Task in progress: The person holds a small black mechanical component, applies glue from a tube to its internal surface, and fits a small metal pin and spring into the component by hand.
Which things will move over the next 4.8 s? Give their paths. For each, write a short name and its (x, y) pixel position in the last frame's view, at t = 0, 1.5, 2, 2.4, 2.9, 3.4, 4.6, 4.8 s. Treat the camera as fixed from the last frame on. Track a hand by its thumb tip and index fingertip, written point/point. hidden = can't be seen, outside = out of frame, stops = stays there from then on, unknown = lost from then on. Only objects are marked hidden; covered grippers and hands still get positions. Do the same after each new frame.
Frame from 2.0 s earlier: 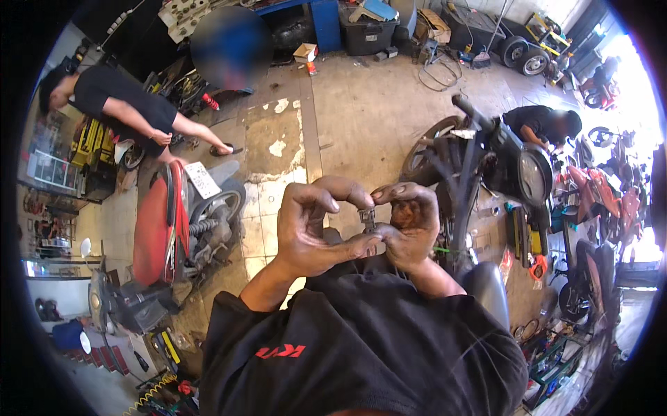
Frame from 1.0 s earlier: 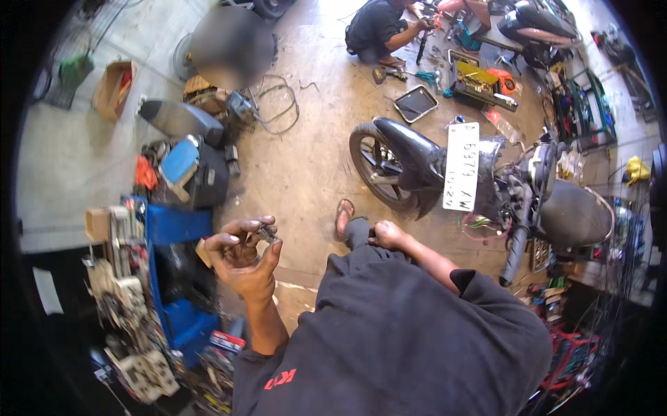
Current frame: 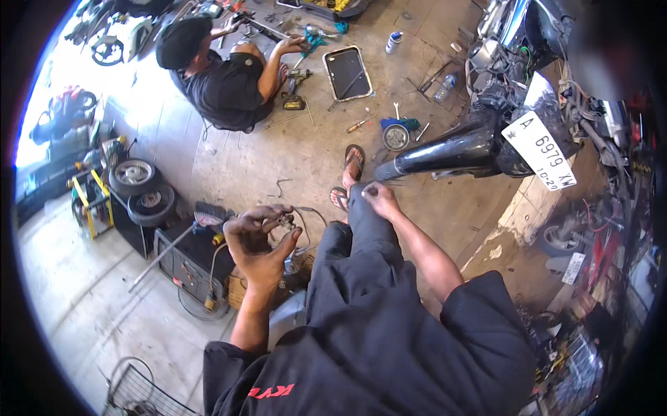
small black mechanical component: (289, 223) (333, 114) stops
white glue tube: hidden (354, 111) (350, 113) (346, 113) (343, 113) stops
left hand: (299, 233)/(258, 224) (334, 120)/(325, 109) stops
right hand: (364, 193)/(367, 191) (351, 112)/(354, 105) (350, 114)/(354, 110) (347, 115)/(350, 110) (343, 115)/(346, 111) stops

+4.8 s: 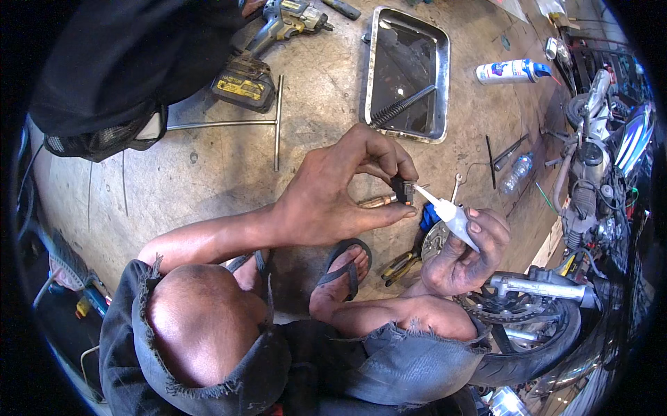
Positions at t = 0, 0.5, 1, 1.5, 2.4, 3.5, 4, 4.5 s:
small black mechanical component: (403, 190) (403, 191) (403, 191) (410, 195) (407, 190) (411, 180) (407, 178) (394, 202)
white glue tube: (451, 217) (452, 218) (453, 220) (477, 225) (450, 191) hidden hidden hidden
left hand: (404, 212)/(389, 167) (402, 210)/(389, 166) (404, 214)/(389, 167) (406, 213)/(389, 172) (397, 208)/(376, 162) (387, 203)/(369, 143) (388, 206)/(381, 138) (368, 223)/(399, 179)
right hand: (454, 230)/(473, 221) (455, 230)/(474, 222) (454, 233)/(475, 225) (478, 235)/(498, 231) (439, 190)/(462, 178) (367, 178)/(375, 171) (393, 194)/(429, 179) (369, 221)/(425, 187)

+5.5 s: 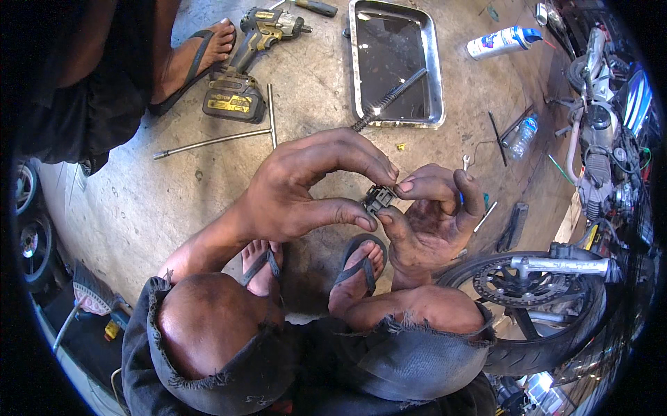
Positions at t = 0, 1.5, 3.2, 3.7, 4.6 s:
small black mechanical component: (379, 199) (286, 127) hidden hidden hidden
left hand: (368, 225)/(383, 181) (287, 162)/(277, 110) unknown
right hand: (367, 214)/(468, 168) (500, 88)/(501, 69) outside (522, 385)/(519, 380) (619, 263)/(618, 260)

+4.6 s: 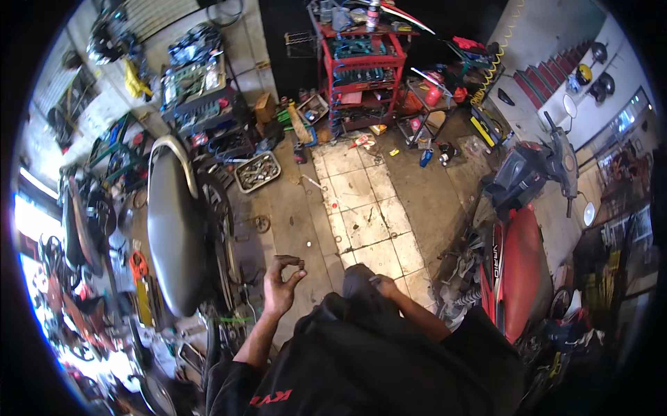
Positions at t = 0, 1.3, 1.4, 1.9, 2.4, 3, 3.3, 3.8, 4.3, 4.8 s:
small black mechanical component: (301, 266) (284, 71) (286, 70) (312, 58) (326, 50) (322, 55) (310, 64) (268, 94) (267, 88) (280, 66)
left hand: (307, 272)/(301, 261) (290, 72)/(286, 70) (291, 71)/(287, 70) (314, 58)/(309, 59) (329, 50)/(324, 50) (326, 55)/(321, 56) (315, 64)/(310, 64) (273, 95)/(267, 95) (271, 87)/(265, 88) (283, 66)/(277, 67)
right hand: (376, 278)/(374, 276) (358, 137)/(359, 139) (356, 134)/(357, 135) (362, 109)/(362, 112) (365, 117)/(366, 120) (373, 118)/(373, 119) (364, 110)/(364, 112) (351, 87)/(351, 87) (335, 32)/(335, 31) (332, 33)/(332, 33)

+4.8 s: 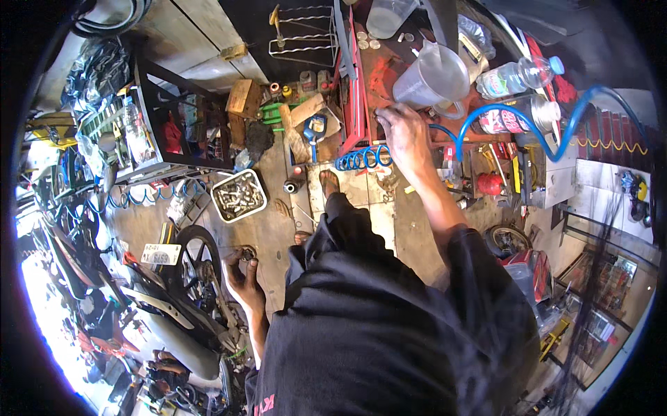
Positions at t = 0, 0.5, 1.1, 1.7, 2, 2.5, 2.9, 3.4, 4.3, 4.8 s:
small black mechanical component: (248, 255) (255, 231) (272, 208) (362, 197) (354, 231) (319, 292) (305, 312) (304, 319) (318, 335) (326, 347)
left hand: (255, 261)/(244, 255) (265, 232)/(254, 225) (279, 215)/(265, 207) (374, 220)/(344, 184) (369, 255)/(338, 215) (334, 308)/(303, 281) (319, 324)/(289, 303) (316, 331)/(290, 312) (331, 345)/(306, 329) (338, 355)/(314, 342)
right hand: (383, 118)/(382, 111) (381, 122)/(381, 114) (381, 123)/(385, 115) (384, 183)/(390, 168) (374, 216)/(378, 204) (339, 280)/(330, 281) (326, 300)/(317, 301) (319, 313)/(313, 305) (333, 321)/(336, 315) (338, 339)/(344, 331)

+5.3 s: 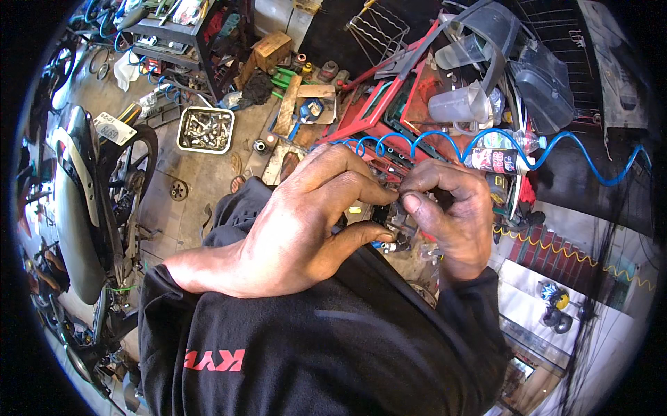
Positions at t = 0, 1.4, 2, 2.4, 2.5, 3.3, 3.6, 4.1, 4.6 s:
small black mechanical component: (385, 214) (364, 212) (362, 206) (368, 209) (369, 210) (327, 189) (315, 167) (365, 140) (378, 132)
left hand: (379, 240)/(382, 198) (358, 246)/(364, 192) (359, 239)/(364, 186) (363, 244)/(369, 190) (364, 247)/(369, 190) (333, 221)/(324, 173) (325, 191)/(317, 150) (370, 161)/(359, 128) (383, 150)/(372, 119)
right hand: (401, 203)/(404, 197) (375, 215)/(390, 195) (386, 206)/(380, 199) (384, 210)/(396, 200) (384, 214)/(405, 201) (361, 166)/(368, 150) (427, 164)/(427, 167) (457, 166)/(459, 161) (459, 162)/(460, 159)

